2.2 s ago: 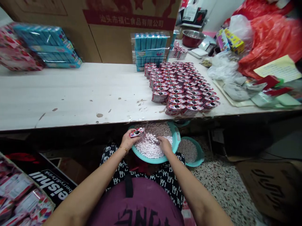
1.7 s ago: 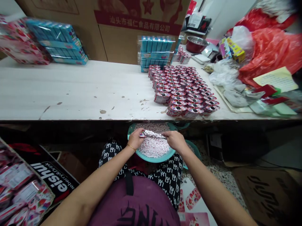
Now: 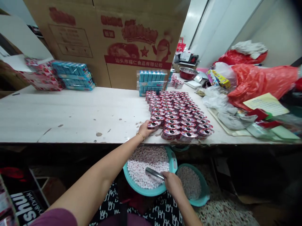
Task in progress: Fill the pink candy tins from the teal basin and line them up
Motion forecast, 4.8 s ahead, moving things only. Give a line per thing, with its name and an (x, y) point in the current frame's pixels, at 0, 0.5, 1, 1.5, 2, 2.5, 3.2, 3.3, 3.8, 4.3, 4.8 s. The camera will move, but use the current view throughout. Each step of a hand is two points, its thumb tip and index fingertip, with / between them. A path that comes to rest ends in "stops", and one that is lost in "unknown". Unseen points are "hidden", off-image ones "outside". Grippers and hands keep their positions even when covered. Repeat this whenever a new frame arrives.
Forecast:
metal scoop: (155, 173) (156, 172) (150, 173) (146, 167) (157, 161) (148, 162) (149, 160) (147, 159) (144, 162) (153, 170) (150, 162)
pink candy tin: hidden hidden hidden (32, 182) (140, 156) (142, 158) (133, 156) (135, 156) (139, 158) (135, 156) (139, 157)
left hand: (158, 130)/(153, 123) (40, 165)/(29, 158) unknown
right hand: (166, 176)/(161, 177) (166, 174)/(162, 172) (152, 171)/(149, 169) (155, 171)/(152, 169) (166, 167)/(163, 165) (158, 163)/(158, 162) (158, 165)/(155, 163) (159, 164)/(155, 162) (154, 161)/(154, 162) (162, 171)/(158, 169) (163, 165)/(157, 163)

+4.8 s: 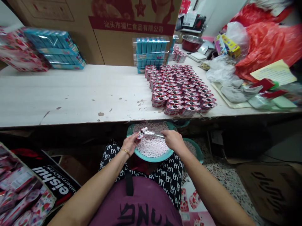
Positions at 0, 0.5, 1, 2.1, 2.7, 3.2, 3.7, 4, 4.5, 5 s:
metal scoop: (155, 134) (159, 142) (169, 141) (169, 141) (155, 141) (155, 146) (154, 143) (150, 140) (156, 134) (154, 136)
pink candy tin: (142, 133) (138, 133) (138, 136) (147, 118) (159, 107) stops
pink candy tin: hidden hidden hidden hidden hidden hidden (85, 153) (127, 138) (140, 133) (143, 135)
left hand: (139, 134)/(138, 133) (136, 135)/(134, 133) (136, 136)/(136, 133) (147, 113)/(148, 114) unknown
right hand: (166, 137)/(161, 135) (170, 142)/(166, 142) (145, 134)/(142, 130) (152, 122)/(149, 114) (166, 143)/(162, 140) (163, 149)/(161, 146) (160, 145)/(158, 144) (150, 142)/(149, 139) (163, 140)/(160, 136) unknown

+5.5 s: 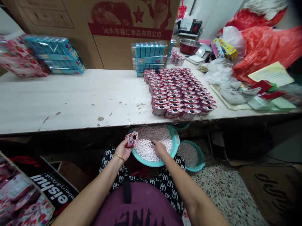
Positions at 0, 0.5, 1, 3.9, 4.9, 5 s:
metal scoop: (153, 143) (152, 139) hidden (146, 153) (153, 140) (154, 138)
pink candy tin: (132, 139) (139, 139) (140, 140) hidden (158, 116) (158, 116)
pink candy tin: hidden hidden hidden (93, 169) (140, 141) (140, 140)
left hand: (128, 139)/(130, 137) (137, 139)/(138, 136) (137, 140)/(138, 137) (87, 175)/(89, 159) (139, 145)/(142, 138) (138, 144)/(139, 137)
right hand: (154, 147)/(152, 142) (160, 141)/(157, 139) unknown

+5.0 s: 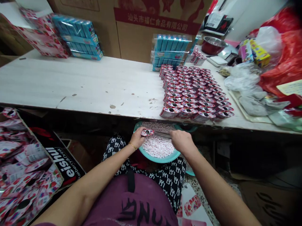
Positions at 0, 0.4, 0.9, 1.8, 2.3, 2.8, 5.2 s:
metal scoop: (163, 134) (157, 140) (158, 134) (161, 144) (163, 138) (165, 138) (160, 136)
pink candy tin: (147, 133) (138, 129) (145, 133) (139, 134) (145, 134) (146, 133) (152, 93)
left hand: (145, 137)/(146, 130) (140, 134)/(137, 127) (145, 137)/(148, 130) (141, 137)/(139, 131) (145, 139)/(145, 132) (149, 137)/(145, 130) (119, 144)/(116, 134)
right hand: (176, 138)/(173, 138) (159, 142)/(157, 141) (170, 137)/(166, 136) (168, 147)/(167, 147) (173, 142)/(169, 140) (176, 142)/(171, 140) (167, 142)/(163, 140)

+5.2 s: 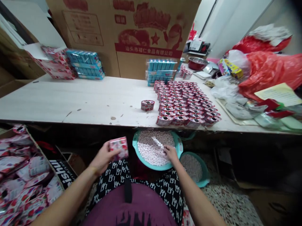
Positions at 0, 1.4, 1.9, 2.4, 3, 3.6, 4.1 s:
metal scoop: (159, 143) (158, 148) (157, 140) (160, 139) (158, 141) (158, 139) (166, 147)
pink candy tin: (119, 148) (139, 137) (145, 140) (148, 141) (140, 139) (146, 141) (140, 137)
left hand: (120, 149)/(117, 141) (142, 140)/(140, 134) (145, 143)/(146, 137) (146, 144)/(148, 139) (141, 142)/(141, 136) (145, 144)/(147, 139) (139, 139)/(142, 134)
right hand: (165, 149)/(162, 147) (164, 150)/(160, 148) (167, 143)/(163, 142) (171, 141)/(170, 143) (167, 145)/(164, 144) (169, 140)/(166, 141) (176, 149)/(172, 149)

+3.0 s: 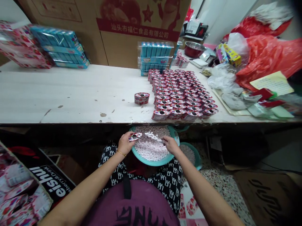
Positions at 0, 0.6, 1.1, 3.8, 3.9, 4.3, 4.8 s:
metal scoop: (154, 137) (154, 137) (162, 143) (149, 142) (149, 142) (158, 139) (156, 137)
pink candy tin: (135, 137) (141, 138) (134, 136) (143, 77) stops
pink candy tin: hidden hidden hidden (3, 189) (30, 178) (141, 139) (144, 141)
left hand: (136, 140)/(135, 134) (141, 142)/(142, 136) (133, 138)/(136, 132) (8, 190)/(16, 180) (33, 180)/(41, 170) (140, 138)/(141, 136) (143, 145)/(144, 137)
right hand: (163, 141)/(160, 140) (166, 137)/(162, 138) (172, 145)/(168, 144) (155, 146)/(153, 144) (156, 146)/(153, 144) (167, 143)/(163, 142) (158, 134)/(158, 136)

